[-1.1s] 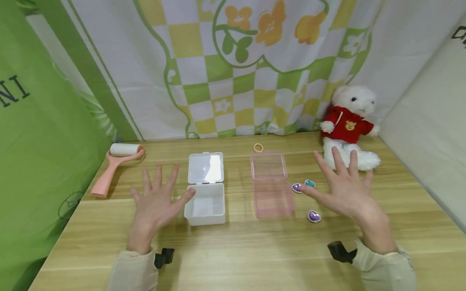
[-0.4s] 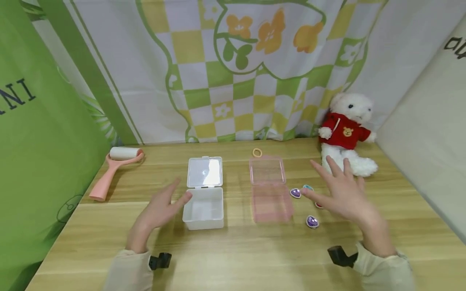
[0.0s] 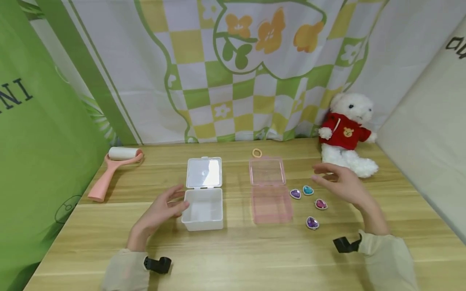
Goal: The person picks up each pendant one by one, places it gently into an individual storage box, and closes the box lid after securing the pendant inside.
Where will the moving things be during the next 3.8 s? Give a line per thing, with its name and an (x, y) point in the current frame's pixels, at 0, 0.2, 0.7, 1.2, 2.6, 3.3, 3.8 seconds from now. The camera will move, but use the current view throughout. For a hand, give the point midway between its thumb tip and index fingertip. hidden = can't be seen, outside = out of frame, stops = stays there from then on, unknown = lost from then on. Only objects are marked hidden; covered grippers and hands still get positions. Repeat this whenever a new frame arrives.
blue gem pendant: (308, 190) (308, 190) (308, 190) (308, 189) (306, 177) (271, 175) (228, 189)
left hand: (190, 194) (192, 197) (193, 201) (193, 205) unknown
right hand: (314, 173) (314, 177) (309, 183) (308, 188) (307, 179) (273, 178) (230, 192)

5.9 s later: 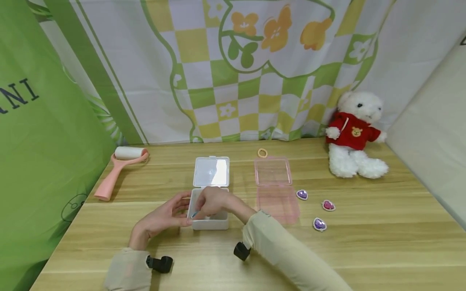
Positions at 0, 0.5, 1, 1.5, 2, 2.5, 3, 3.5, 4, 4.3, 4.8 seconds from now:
right hand: (201, 216) (203, 216) (198, 215) (196, 205) (223, 181) (260, 180) (292, 182) (323, 186) (332, 192) (331, 196) (327, 203)

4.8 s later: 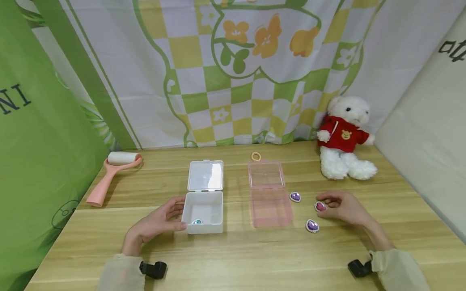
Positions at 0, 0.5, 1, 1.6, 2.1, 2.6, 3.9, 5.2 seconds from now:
pink-red gem pendant: (320, 207) (320, 206) (319, 202) (306, 186) (282, 183) (254, 185) (193, 201) (195, 211)
right hand: (319, 204) (318, 204) (318, 200) (307, 186) (284, 184) (255, 186) (196, 202) (197, 214)

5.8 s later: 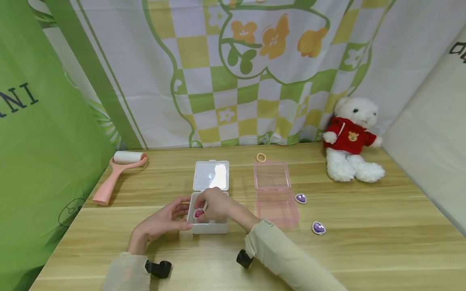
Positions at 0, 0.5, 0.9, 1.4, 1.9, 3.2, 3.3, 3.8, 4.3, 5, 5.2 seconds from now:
purple gem pendant: (301, 199) (301, 199) (301, 199) (301, 199) (301, 199) (301, 199) (301, 199) (301, 199) (300, 197) (301, 188) (297, 185)
left hand: (197, 210) (197, 210) (194, 206) (221, 185) (269, 202) (267, 206) stops
right hand: (202, 214) (199, 211) (201, 198) (249, 176) (303, 182) (304, 195) (304, 196) (302, 199) (301, 198) (301, 189) (297, 186)

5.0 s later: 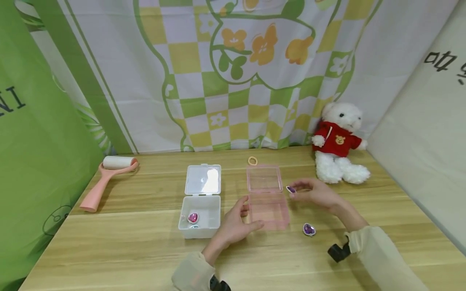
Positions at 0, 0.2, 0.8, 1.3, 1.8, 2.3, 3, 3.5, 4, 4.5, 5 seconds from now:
purple gem pendant: (291, 190) (287, 187) (264, 191) (253, 202) (258, 208) (257, 210) (255, 214) stops
right hand: (292, 191) (288, 188) (267, 193) (255, 204) (260, 210) (260, 212) (257, 212) (257, 207) (291, 200) (309, 209) (309, 217)

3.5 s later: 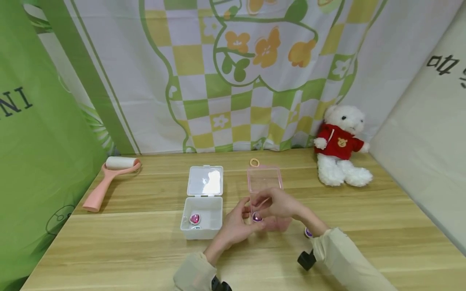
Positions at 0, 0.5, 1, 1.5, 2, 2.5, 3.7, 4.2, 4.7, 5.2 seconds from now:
purple gem pendant: (308, 232) (308, 232) (308, 232) (308, 232) (312, 232) (310, 231) (301, 211) (286, 200) (278, 197) (270, 201)
right hand: (259, 209) (293, 202) (311, 211) (311, 220) (313, 229) (312, 230) (303, 212) (289, 202) (281, 199) (273, 202)

